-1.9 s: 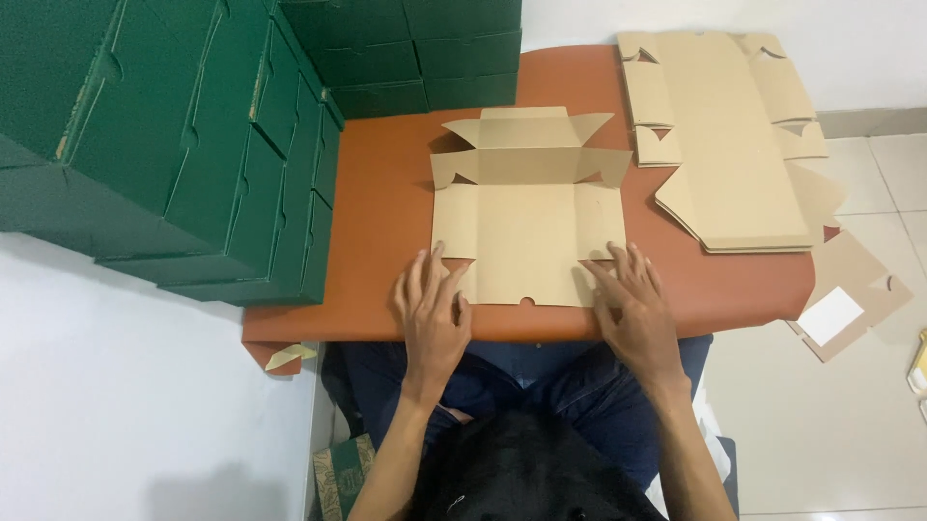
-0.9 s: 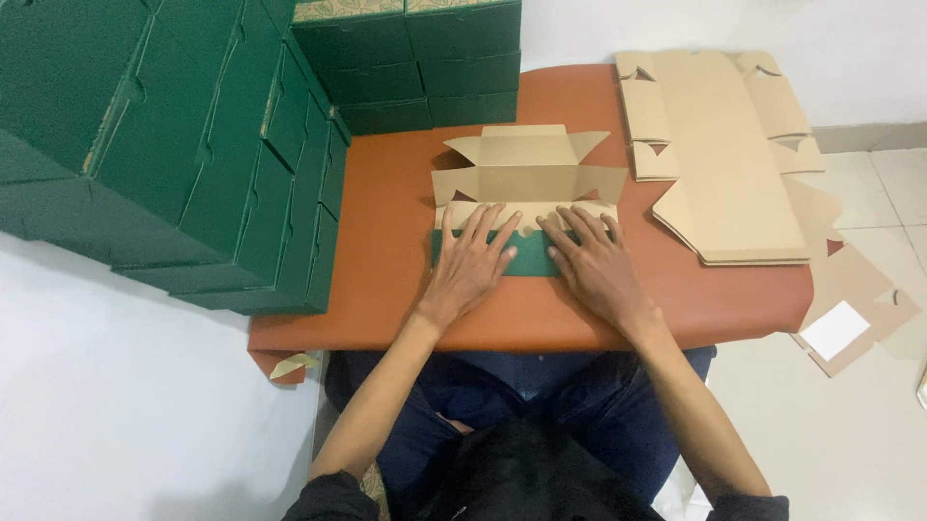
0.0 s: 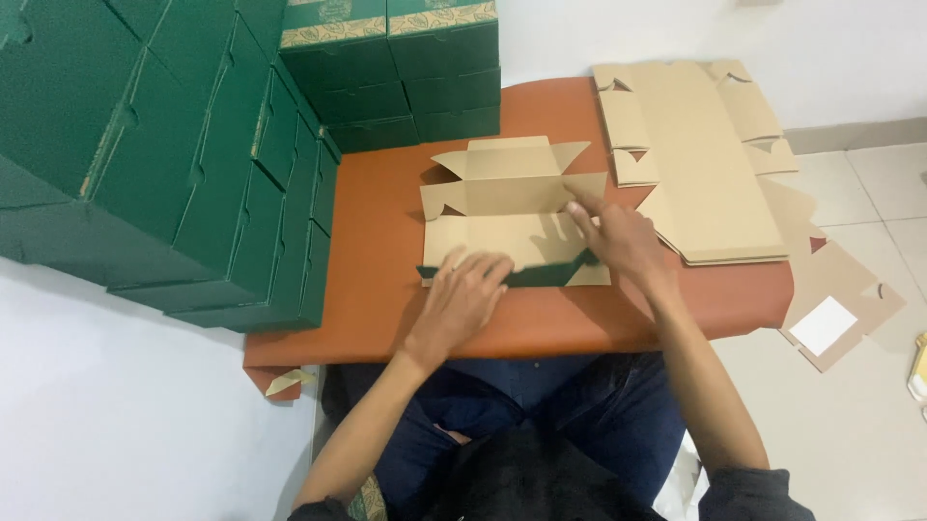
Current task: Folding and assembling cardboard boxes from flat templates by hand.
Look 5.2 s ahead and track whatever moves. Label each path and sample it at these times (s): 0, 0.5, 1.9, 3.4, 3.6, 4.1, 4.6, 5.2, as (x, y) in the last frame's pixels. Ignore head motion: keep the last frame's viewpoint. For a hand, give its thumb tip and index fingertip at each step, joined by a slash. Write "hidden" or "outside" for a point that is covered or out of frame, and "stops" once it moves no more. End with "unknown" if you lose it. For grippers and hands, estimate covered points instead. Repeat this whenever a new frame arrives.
green and tan cardboard box: (516, 236) (515, 240) (511, 241) (504, 271) (493, 263) (524, 220) (519, 216) (518, 207)
left hand: (505, 289)/(514, 261) (521, 312)/(531, 292) (443, 207)/(450, 196) (446, 282)/(444, 255) (440, 263)/(438, 238) (443, 247)/(464, 208) (448, 309)/(464, 295) (505, 246)/(511, 232)
right hand: (571, 210)/(570, 194) (569, 197)/(572, 183) (530, 241)/(517, 220) (591, 178)/(589, 172) (602, 197)/(599, 191) (656, 241)/(667, 250) (542, 258)/(539, 250) (543, 246)/(539, 245)

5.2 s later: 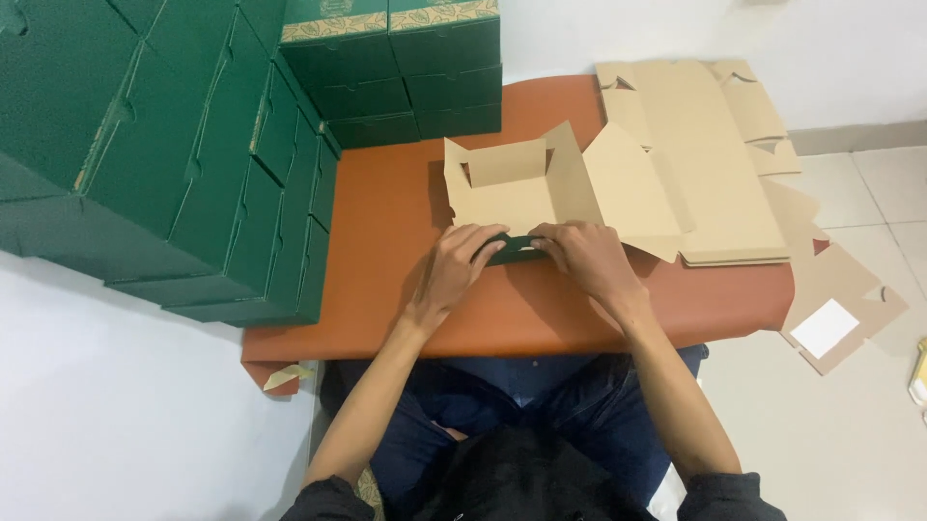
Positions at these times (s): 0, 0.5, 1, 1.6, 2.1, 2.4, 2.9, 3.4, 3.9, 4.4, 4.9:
right hand: (543, 243)/(539, 242) (535, 249)/(529, 231) (583, 244)/(579, 231) (561, 238)/(560, 228) (551, 242)/(559, 236) (547, 241)/(553, 233) (558, 236)/(561, 228) (546, 244)/(550, 238) (541, 249)/(547, 243) (537, 255)/(540, 247) (533, 262)/(532, 244)

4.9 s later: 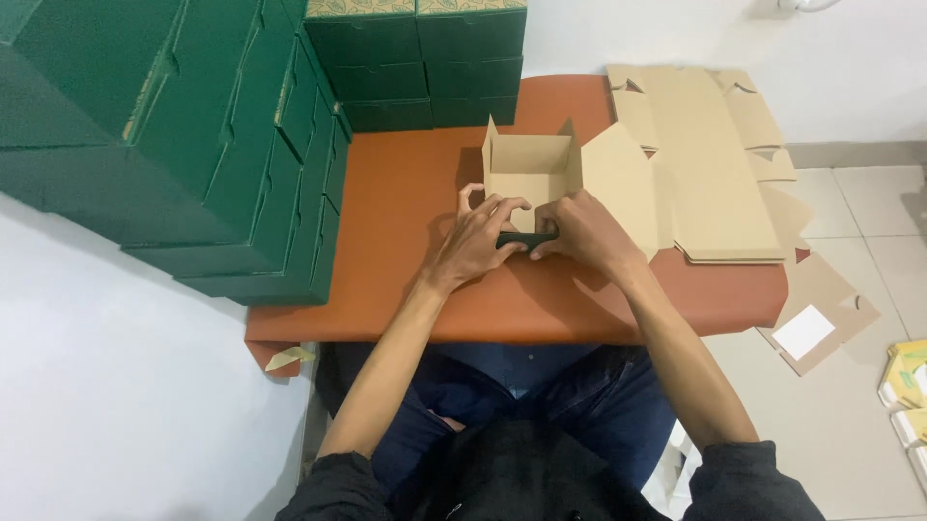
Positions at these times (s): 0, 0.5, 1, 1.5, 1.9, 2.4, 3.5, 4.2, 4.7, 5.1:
green and tan cardboard box: (533, 191) (533, 193) (520, 210) (521, 227) (540, 221) (547, 206) (550, 205) (549, 207) stops
left hand: (520, 248)/(527, 207) (519, 247)/(527, 203) (535, 291)/(531, 238) (451, 273)/(489, 256) (506, 256)/(511, 252) (524, 244)/(527, 232) (530, 249)/(523, 248) (512, 288)/(545, 223) (507, 231)/(508, 225) (515, 235)/(515, 230)
right hand: (545, 255)/(545, 238) (541, 234)/(537, 231) (552, 255)/(553, 256) (593, 232)/(574, 218) (620, 193)/(590, 192) (578, 243)/(592, 241) (573, 233)/(589, 238) (564, 245)/(576, 237) (554, 261)/(570, 240) (550, 263)/(567, 244)

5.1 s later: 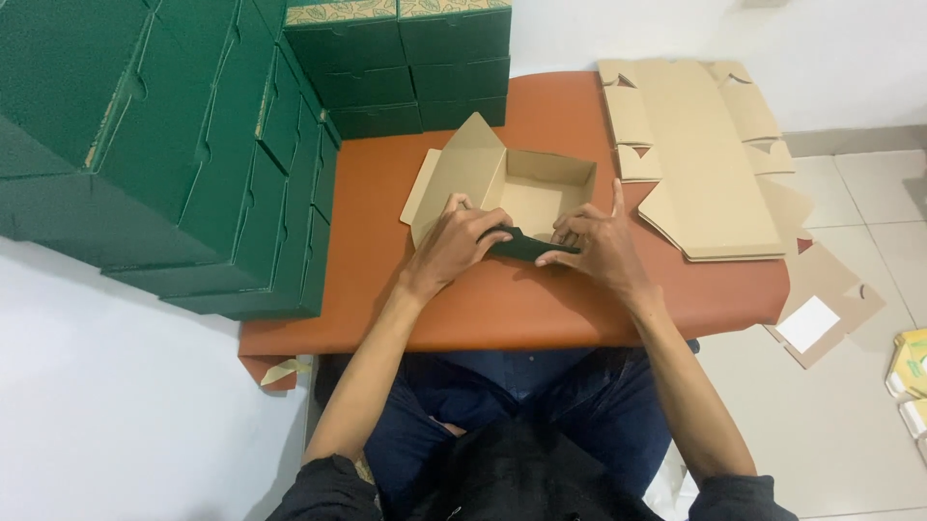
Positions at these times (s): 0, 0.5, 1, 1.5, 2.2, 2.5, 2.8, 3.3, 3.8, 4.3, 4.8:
green and tan cardboard box: (533, 204) (534, 205) (534, 205) (530, 205) (526, 219) (527, 226) (530, 226) (528, 216) (529, 235) stops
left hand: (505, 236)/(505, 230) (513, 242)/(511, 235) (508, 240)/(511, 233) (514, 249)/(512, 237) (499, 255)/(509, 250) (470, 227)/(489, 223) (441, 149)/(424, 142) (459, 155)/(462, 119) (471, 219)/(488, 187) (470, 226)/(485, 195) (466, 229)/(487, 198)
right hand: (542, 262)/(559, 243) (547, 255)/(555, 241) (551, 262)/(551, 240) (542, 258)/(548, 244) (572, 206)/(575, 179) (576, 235)/(583, 215) (598, 158)/(619, 146) (613, 148)/(620, 126) (595, 209)/(581, 189) (579, 220)/(584, 199) (580, 226)/(583, 200)

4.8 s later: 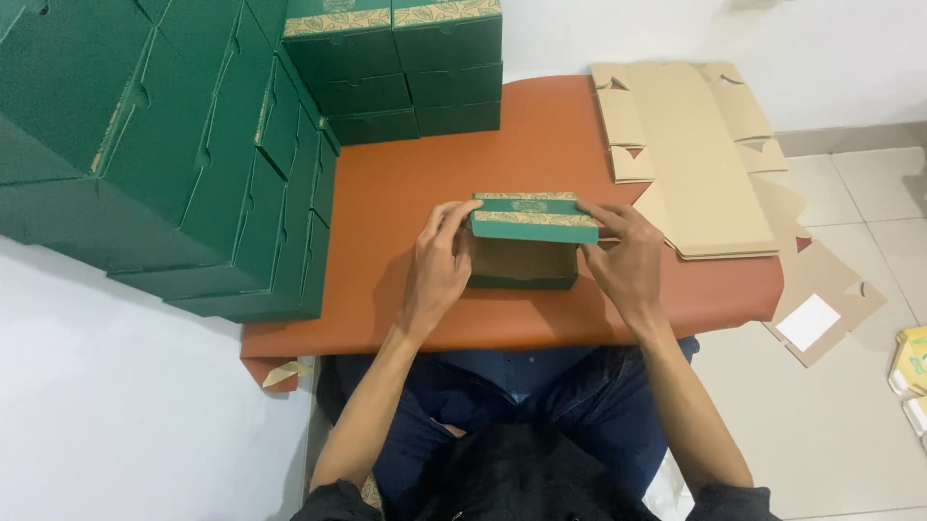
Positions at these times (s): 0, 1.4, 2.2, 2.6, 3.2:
left hand: (464, 233)/(485, 202) (468, 275)/(475, 223) (487, 271)/(491, 235) (479, 271)/(492, 242) (472, 269)/(490, 245)
right hand: (577, 228)/(578, 202) (561, 252)/(574, 218) (561, 298)/(568, 218) (565, 282)/(555, 254) (559, 282)/(551, 256)

